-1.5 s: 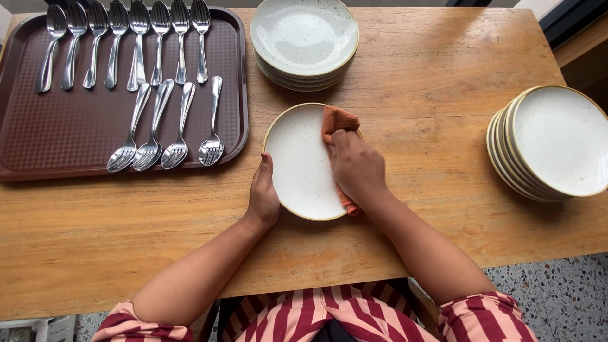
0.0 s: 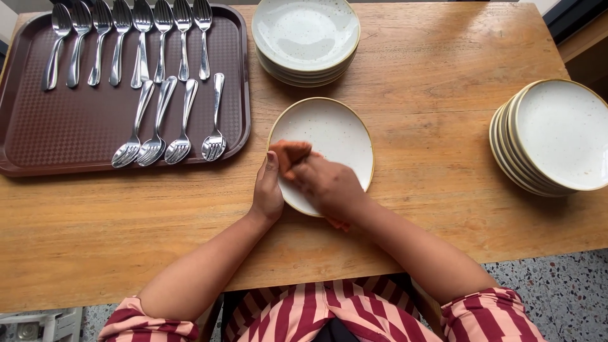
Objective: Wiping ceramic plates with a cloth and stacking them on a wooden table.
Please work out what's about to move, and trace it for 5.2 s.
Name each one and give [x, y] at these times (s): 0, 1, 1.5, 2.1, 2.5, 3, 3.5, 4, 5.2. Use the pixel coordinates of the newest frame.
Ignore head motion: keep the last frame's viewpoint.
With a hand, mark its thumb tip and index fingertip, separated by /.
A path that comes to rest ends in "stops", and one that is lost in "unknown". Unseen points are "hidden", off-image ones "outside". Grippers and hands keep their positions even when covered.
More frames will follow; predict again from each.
white ceramic plate with tan rim: [320, 157] [316, 156] [317, 155] [298, 177] [331, 139] [316, 150] [312, 155] [311, 160] [313, 163]
orange cloth: [302, 169] [359, 132] [401, 133] [411, 132] [411, 132] [411, 132] [389, 133] [320, 139] [314, 179]
left hand: [273, 148]/[302, 139] [261, 148]/[291, 139] [257, 142]/[288, 128] [196, 151]/[251, 126] [273, 167]/[293, 170] [280, 155]/[290, 142] [280, 150]/[288, 142] [284, 146]/[294, 145] [275, 146]/[291, 141]
right hand: [296, 179]/[297, 171] [351, 128]/[358, 125] [358, 141]/[370, 99] [338, 186]/[335, 175] [380, 139]/[386, 119] [360, 137]/[362, 118] [373, 139]/[381, 105] [325, 154]/[316, 126] [329, 189]/[311, 171]

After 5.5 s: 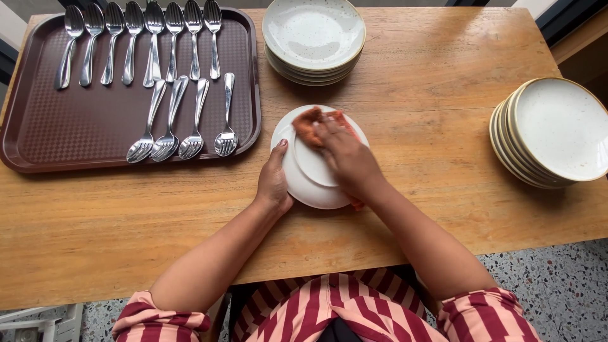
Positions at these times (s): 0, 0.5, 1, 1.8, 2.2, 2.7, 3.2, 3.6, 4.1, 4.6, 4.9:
white ceramic plate with tan rim: [320, 157] [322, 157] [324, 159] [323, 157] [325, 158] [322, 160] [325, 158] [324, 158] [325, 158] [330, 162] [330, 164]
orange cloth: [321, 138] [350, 149] [333, 170] [347, 146] [320, 172] [316, 144] [355, 151] [323, 174] [345, 128] [297, 140] [315, 129]
left hand: [288, 139]/[300, 138] [290, 138]/[303, 142] [290, 140]/[303, 142] [293, 138]/[304, 144] [293, 138]/[305, 144] [288, 142]/[300, 145] [293, 139]/[305, 143] [291, 138]/[303, 146] [301, 142]/[306, 148] [295, 147]/[302, 149] [304, 146]/[311, 151]
right hand: [324, 147]/[312, 126] [356, 154]/[343, 134] [342, 181]/[326, 165] [353, 152]/[338, 134] [331, 186]/[309, 175] [320, 155]/[304, 138] [357, 152]/[346, 138] [331, 188]/[311, 181] [347, 118]/[338, 100] [292, 148]/[275, 147] [306, 125]/[298, 119]

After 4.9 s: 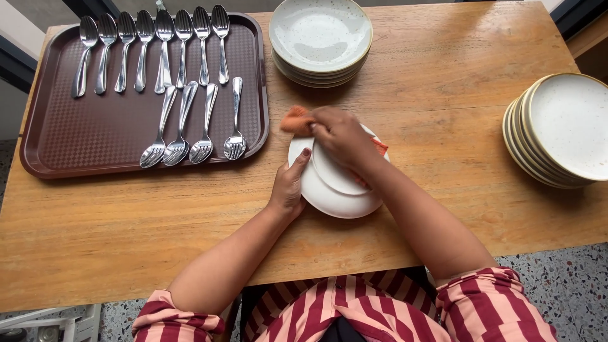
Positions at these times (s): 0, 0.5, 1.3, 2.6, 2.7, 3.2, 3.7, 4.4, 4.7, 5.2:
orange cloth: [323, 131] [377, 154] [298, 170] [325, 204] [316, 194] [300, 157] [379, 163] [327, 210] [303, 181] [350, 142]
left hand: [313, 148]/[319, 152] [315, 152]/[320, 157] [265, 141]/[300, 133] [284, 144]/[317, 138] [275, 143]/[316, 137] [255, 131]/[293, 121] [294, 146]/[310, 139] [273, 143]/[319, 135] [259, 145]/[307, 139] [285, 136]/[314, 130]
right hand: [315, 126]/[306, 120] [377, 150]/[380, 124] [288, 178]/[280, 158] [326, 232]/[306, 212] [313, 218]/[296, 201] [291, 147]/[285, 142] [394, 156]/[370, 130] [327, 223]/[310, 209] [286, 174]/[286, 170] [357, 120]/[334, 111]

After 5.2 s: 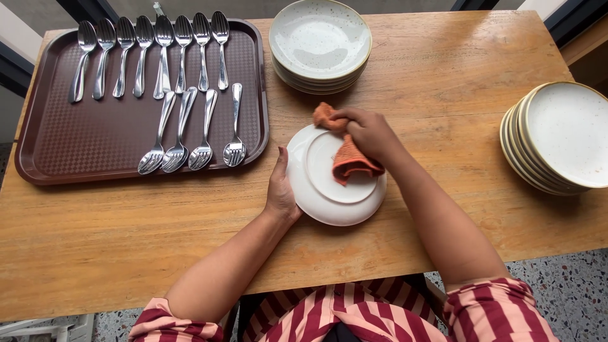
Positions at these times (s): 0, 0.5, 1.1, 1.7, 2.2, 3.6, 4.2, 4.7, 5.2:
orange cloth: [349, 148] [358, 225] [305, 203] [354, 146] [364, 227] [363, 148] [349, 236] [302, 183] [355, 150]
left hand: [284, 142]/[313, 137] [290, 152]/[305, 145] [262, 147]/[316, 150] [292, 146]/[310, 141] [291, 151]/[307, 144] [287, 141]/[310, 133] [287, 149]/[313, 141] [260, 152]/[289, 159] [289, 144]/[311, 137]
right hand: [356, 127]/[333, 118] [382, 221]/[372, 189] [290, 191]/[289, 184] [371, 130]/[349, 118] [386, 222]/[378, 193] [373, 132]/[351, 121] [367, 234]/[348, 212] [289, 170]/[280, 164] [368, 129]/[349, 120]

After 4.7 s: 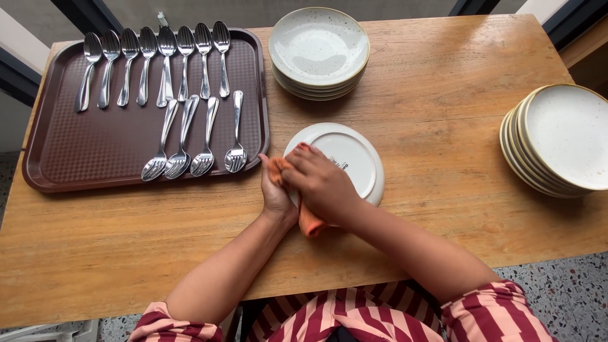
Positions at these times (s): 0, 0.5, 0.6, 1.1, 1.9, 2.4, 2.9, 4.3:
white ceramic plate with tan rim: [333, 175] [335, 175] [336, 175] [334, 176] [332, 169] [335, 171] [334, 170] [342, 142]
orange cloth: [300, 188] [353, 155] [365, 162] [368, 231] [302, 193] [375, 145] [399, 148] [425, 148]
left hand: [259, 157]/[288, 164] [287, 149]/[309, 142] [291, 150]/[309, 142] [292, 153]/[309, 145] [260, 153]/[301, 146] [295, 152]/[310, 144] [296, 151]/[309, 144] [294, 156]/[287, 145]
right hand: [288, 175]/[279, 169] [367, 134]/[347, 125] [380, 144]/[359, 133] [388, 218]/[375, 205] [286, 179]/[284, 178] [387, 121]/[367, 117] [408, 147]/[390, 117] [384, 147]/[384, 131]

